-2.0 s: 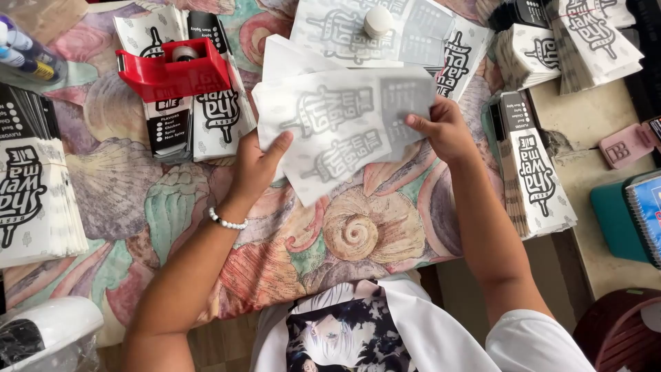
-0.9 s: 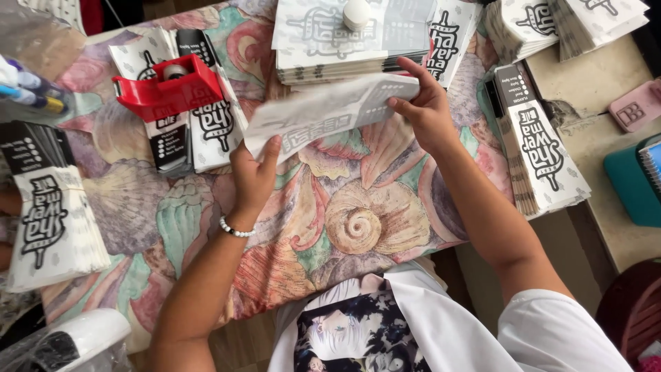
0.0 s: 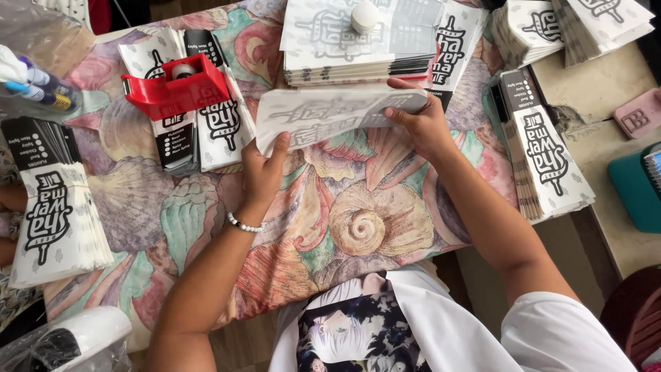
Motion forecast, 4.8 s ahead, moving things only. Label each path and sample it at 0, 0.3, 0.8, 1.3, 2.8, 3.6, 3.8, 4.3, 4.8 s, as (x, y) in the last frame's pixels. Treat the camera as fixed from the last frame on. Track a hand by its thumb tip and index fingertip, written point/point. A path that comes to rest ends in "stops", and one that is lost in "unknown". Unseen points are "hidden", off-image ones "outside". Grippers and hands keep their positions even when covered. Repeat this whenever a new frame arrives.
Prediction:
printed shawarma paper wrapper sheets: (336, 114) (336, 110) (329, 110) (319, 112) (358, 206) (356, 209) (356, 208) (354, 210) (352, 213)
left hand: (288, 130)/(292, 127) (291, 131)/(290, 125) (286, 136)/(290, 127) (284, 138)/(292, 139) (293, 166)/(302, 164) (301, 172)/(304, 173) (302, 172)/(303, 174) (297, 171)/(299, 176) (305, 182)/(322, 170)
right hand: (380, 113)/(390, 79) (373, 110)/(381, 97) (367, 89)/(378, 59) (347, 80)/(346, 83) (356, 158)/(352, 160) (353, 169)/(346, 167) (354, 168)/(343, 166) (355, 168)/(337, 167) (357, 166)/(337, 168)

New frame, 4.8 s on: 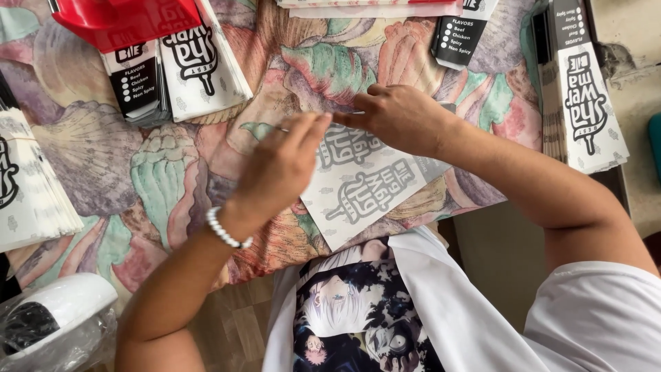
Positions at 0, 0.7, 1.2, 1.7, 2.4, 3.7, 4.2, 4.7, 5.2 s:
printed shawarma paper wrapper sheets: (362, 176) (377, 167) (374, 167) (373, 169) (365, 174) (363, 170) (366, 169) (358, 170) (378, 168)
left hand: (307, 138)/(327, 123) (328, 146)/(330, 117) (326, 151)/(343, 117) (329, 150)/(350, 119) (329, 149)/(336, 116) (326, 151)/(329, 114) (322, 155)/(324, 119) (326, 155)/(334, 117) (375, 147)/(372, 99)
right hand: (368, 119)/(344, 120) (421, 104)/(413, 108) (412, 113)/(400, 109) (416, 114)/(393, 110) (365, 131)/(358, 121) (369, 152)/(396, 106) (416, 132)/(431, 105) (356, 139)/(368, 126) (424, 111)/(434, 97)

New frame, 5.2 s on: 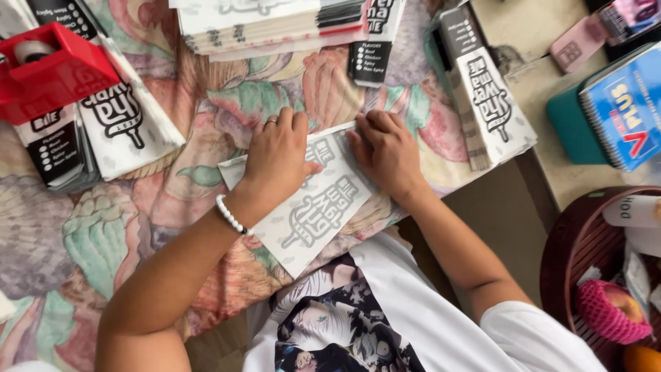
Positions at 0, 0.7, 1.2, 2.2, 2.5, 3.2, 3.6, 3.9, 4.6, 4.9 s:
printed shawarma paper wrapper sheets: (320, 191) (371, 72) (402, 150) (361, 119) (370, 128) (365, 138) stops
left hand: (315, 172)/(301, 129) (328, 93)/(331, 84) (250, 158)/(300, 102) (285, 121)/(288, 117) (298, 141)/(304, 140) (296, 168)/(301, 165) (296, 168)/(301, 167) stops
right hand: (350, 133)/(357, 118) (382, 114)/(394, 67) (454, 118)/(465, 113) (333, 186)/(335, 189) (329, 205)/(325, 180) (336, 175)/(333, 171) (336, 166)/(333, 166) (335, 167)/(333, 165) (380, 165)/(379, 165) (397, 166)/(397, 163)

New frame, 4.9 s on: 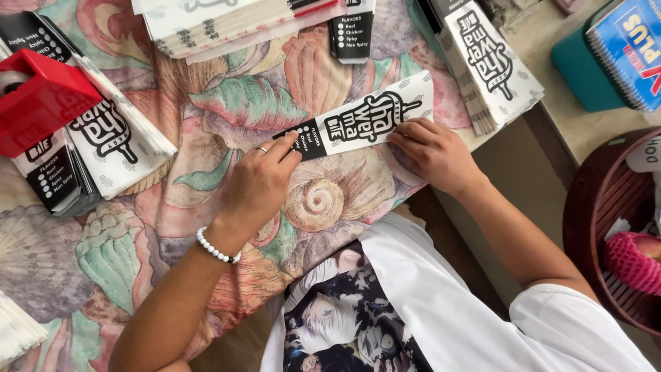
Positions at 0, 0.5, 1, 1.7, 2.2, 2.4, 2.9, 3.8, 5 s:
left hand: (285, 161)/(295, 163) (288, 164)/(302, 162) (310, 157)/(313, 160) (300, 161)/(310, 166) (305, 159)/(312, 161) (315, 158)/(317, 155) (296, 167)/(316, 152) (295, 157)/(306, 141) (291, 165)/(304, 154)
right hand: (393, 143)/(393, 140) (401, 143)/(400, 139) (355, 151)/(352, 151) (412, 138)/(403, 137) (400, 129)/(395, 127) (338, 134)/(327, 126) (413, 80)/(402, 81) (428, 145)/(421, 135) (301, 146)/(297, 121)

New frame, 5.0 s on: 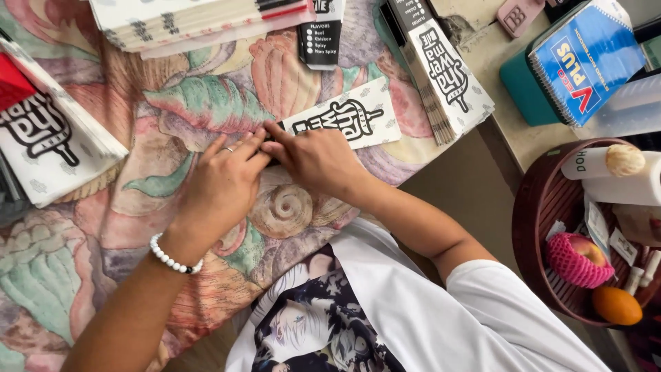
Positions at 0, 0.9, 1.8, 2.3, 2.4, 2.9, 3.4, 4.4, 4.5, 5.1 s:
printed shawarma paper wrapper sheets: (328, 122) (325, 125) (296, 155) (272, 170) (302, 168) (278, 140) (328, 141) (395, 107) (460, 64) (439, 65)
left hand: (258, 167)/(271, 156) (286, 135)/(276, 125) (230, 172)/(243, 172) (205, 185)/(225, 184) (239, 174)/(275, 170) (219, 140)/(214, 145) (286, 142)/(296, 138) (200, 120)/(206, 125) (151, 43)/(153, 50) (153, 45)/outside
right hand: (269, 148)/(264, 122) (367, 96)/(368, 82) (362, 150)/(385, 97) (393, 106)/(398, 95) (336, 178)/(344, 103) (427, 88)/(424, 83) (349, 126)/(359, 130) (442, 83)/(432, 91) (494, 39)/(487, 55) (409, 3)/outside

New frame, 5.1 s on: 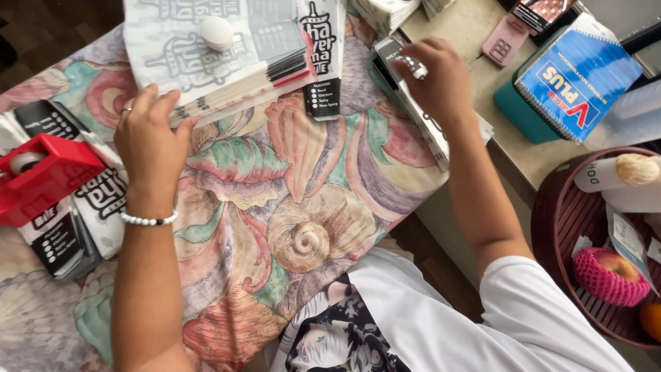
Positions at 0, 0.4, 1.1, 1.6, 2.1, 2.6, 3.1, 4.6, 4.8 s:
printed shawarma paper wrapper sheets: (212, 50) (212, 50) (196, 38) (197, 35) (201, 36) (203, 37) (194, 48) (245, 106) (249, 122)
left hand: (189, 123)/(176, 91) (174, 107)/(173, 103) (171, 100)/(131, 88) (163, 94)/(155, 95) (169, 94)/(132, 86) (158, 90)/(132, 75) (160, 94)/(123, 60) (190, 158)/(199, 153) (232, 209)/(218, 196)
right hand: (392, 61)/(396, 56) (201, 108)/(180, 78) (190, 65)/(183, 53) (185, 93)/(181, 87) (182, 79)/(186, 78) (180, 72)/(187, 74) (180, 47)/(200, 53) (358, 59)/(306, 68) (309, 103)/(316, 104)

